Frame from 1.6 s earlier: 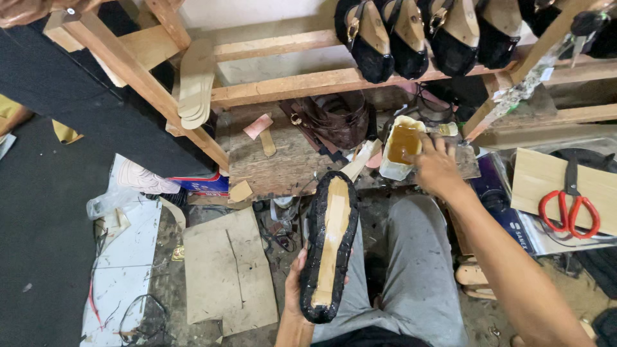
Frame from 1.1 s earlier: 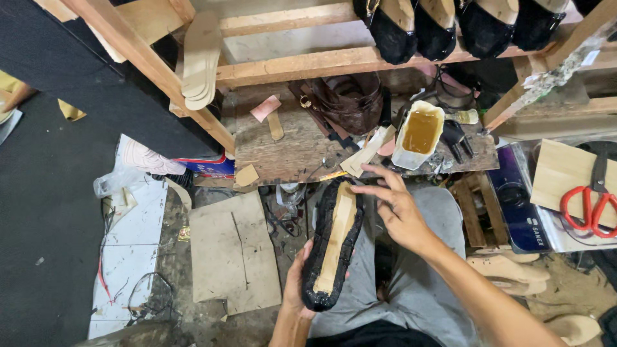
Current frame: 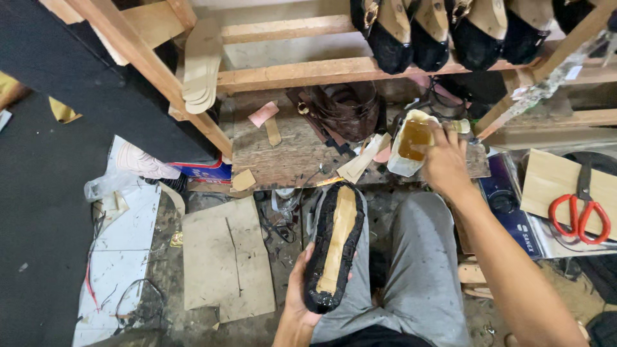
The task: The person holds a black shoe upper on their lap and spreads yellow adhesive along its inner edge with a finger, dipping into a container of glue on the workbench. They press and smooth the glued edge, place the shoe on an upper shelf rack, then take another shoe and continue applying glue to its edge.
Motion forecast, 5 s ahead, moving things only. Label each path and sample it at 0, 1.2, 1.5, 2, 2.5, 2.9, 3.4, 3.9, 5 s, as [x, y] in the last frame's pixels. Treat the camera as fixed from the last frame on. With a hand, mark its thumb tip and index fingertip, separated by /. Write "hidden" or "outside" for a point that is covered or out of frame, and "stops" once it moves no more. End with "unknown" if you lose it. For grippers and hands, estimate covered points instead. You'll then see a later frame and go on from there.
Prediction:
black buckled shoe on a wooden last: [335, 248] [338, 246] [338, 246] [337, 246] [337, 246] [337, 246] [337, 246] [335, 245] [401, 217]
left hand: [308, 246]/[337, 237] [312, 244]/[336, 238] [312, 247]/[335, 240] [312, 247]/[330, 241] [311, 247]/[329, 239] [312, 247]/[330, 240] [311, 246]/[327, 243] [310, 247]/[330, 241] [374, 258]/[359, 217]
right hand: [429, 159]/[413, 147] [381, 220]/[346, 213] [381, 205]/[347, 196] [378, 210]/[352, 200] [377, 223]/[355, 215] [378, 216]/[346, 208] [376, 204]/[350, 190] [381, 222]/[352, 210] [460, 212]/[464, 145]

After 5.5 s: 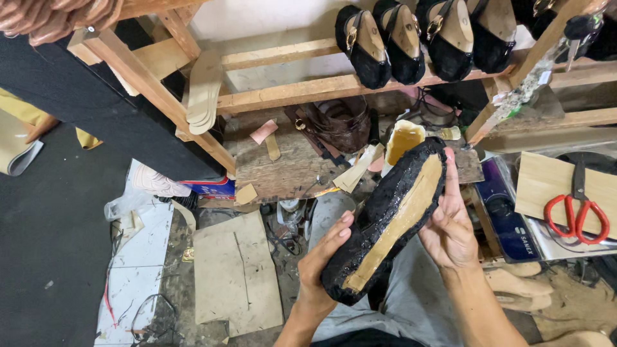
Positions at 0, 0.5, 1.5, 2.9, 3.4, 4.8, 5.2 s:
black buckled shoe on a wooden last: [386, 220] [366, 196] outside outside outside outside outside
left hand: [364, 261]/[350, 228] [362, 246]/[333, 208] outside outside outside outside outside
right hand: [437, 213]/[447, 150] [439, 182]/[473, 140] [446, 189]/[487, 166] [461, 166]/[463, 160] [470, 161]/[458, 166] [447, 191]/[484, 166] [458, 178]/[478, 161]

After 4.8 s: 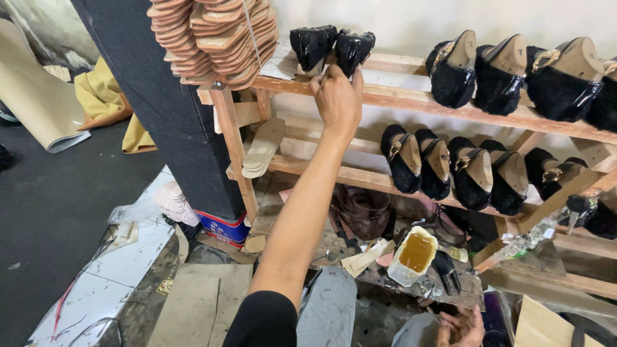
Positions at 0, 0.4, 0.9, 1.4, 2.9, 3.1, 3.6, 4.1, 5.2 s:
left hand: [363, 60]/[342, 70] [365, 61]/[339, 57] [361, 54]/[337, 55] [363, 57]/[342, 66] [365, 59]/[338, 54] [365, 63]/[336, 54] [363, 150]/[336, 124] [353, 317]/[333, 277] [352, 320]/[336, 280]
right hand: [446, 309]/[487, 296] [459, 299]/[480, 289] [475, 291]/[469, 283] [474, 292]/[471, 288] [445, 305]/[486, 290] [445, 303]/[487, 291] [476, 284]/[463, 282] [477, 281]/[447, 284] outside

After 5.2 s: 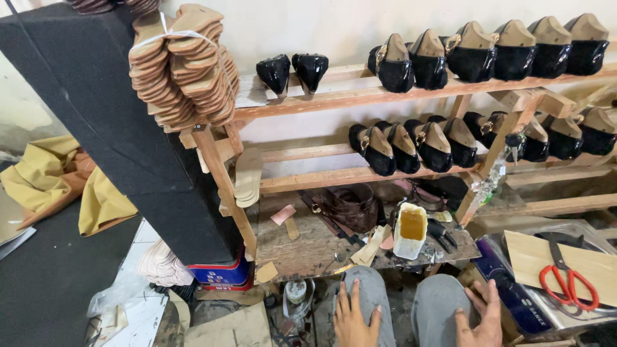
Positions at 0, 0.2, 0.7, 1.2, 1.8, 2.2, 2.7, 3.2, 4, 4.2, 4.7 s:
black buckled shoe on a wooden last: [392, 66] [392, 66] [392, 66] [392, 66] [392, 66] [389, 59] [388, 55] [394, 43] [396, 303] [391, 302] [394, 308]
left hand: [380, 308]/[353, 278] [379, 307]/[351, 274] [371, 316]/[346, 281] [375, 312]/[350, 279] [383, 215]/[367, 191] [399, 63]/[373, 45] [400, 58]/[372, 49] [402, 71]/[376, 54] [349, 281]/[350, 281] [349, 291]/[356, 294] [332, 299]/[344, 306]
right hand: [461, 311]/[496, 285] [449, 303]/[480, 275] [433, 300]/[457, 271] [437, 303]/[464, 274] [439, 291]/[470, 261] [434, 269]/[456, 241] [452, 253]/[444, 247] [463, 244]/[432, 250] [499, 271]/[475, 268] [479, 304]/[488, 284] [472, 314]/[485, 290]

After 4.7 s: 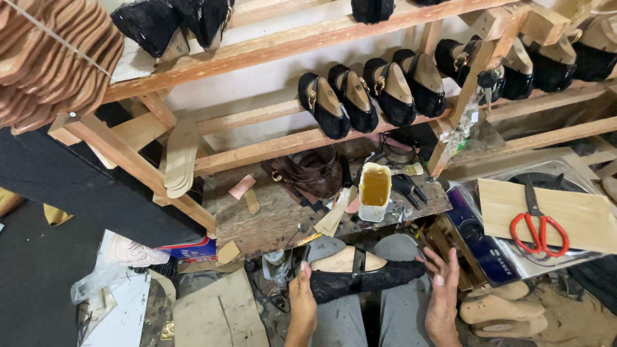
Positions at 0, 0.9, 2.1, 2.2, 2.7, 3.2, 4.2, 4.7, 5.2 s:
black buckled shoe on a wooden last: [362, 274] [356, 275] [359, 276] [361, 280] [359, 293] [358, 293] [321, 284] [346, 247] [355, 250]
left hand: [302, 269]/[316, 273] [297, 271]/[306, 284] [290, 261]/[315, 244] [290, 250]/[314, 245] [289, 230]/[311, 239] [322, 285]/[326, 247] [313, 315]/[297, 284] [334, 279]/[325, 261] [349, 295]/[339, 281]
right hand: [438, 276]/[453, 248] [410, 284]/[450, 250] [416, 287]/[441, 248] [418, 293]/[438, 252] [408, 330]/[425, 274] [416, 322]/[404, 277] [398, 204]/[387, 201] [411, 273]/[389, 240] [407, 322]/[374, 269]

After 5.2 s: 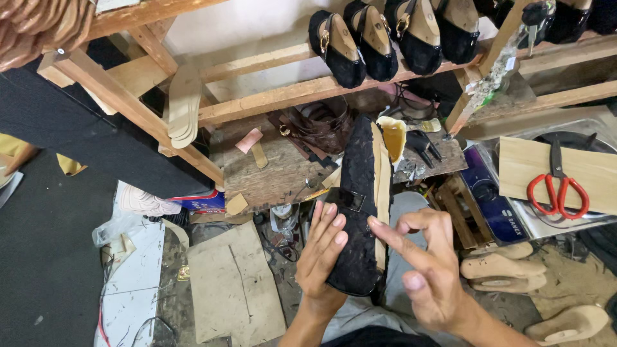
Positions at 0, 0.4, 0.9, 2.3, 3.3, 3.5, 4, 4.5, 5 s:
black buckled shoe on a wooden last: [362, 205] [361, 209] [362, 212] [338, 211] [358, 219] [359, 218] [363, 218] [361, 218] [356, 217]
left hand: [355, 248]/[345, 234] [353, 249]/[343, 235] [354, 252]/[344, 238] [328, 241]/[317, 224] [350, 261]/[341, 247] [353, 262]/[341, 246] [357, 261]/[343, 244] [356, 259]/[343, 242] [351, 257]/[341, 242]
right hand: [412, 275]/[382, 224] [406, 275]/[379, 237] [405, 271]/[380, 239] [409, 186]/[393, 175] [399, 283]/[373, 245] [400, 288]/[375, 248] [405, 295]/[375, 253] [403, 297]/[373, 261] [404, 287]/[374, 258]

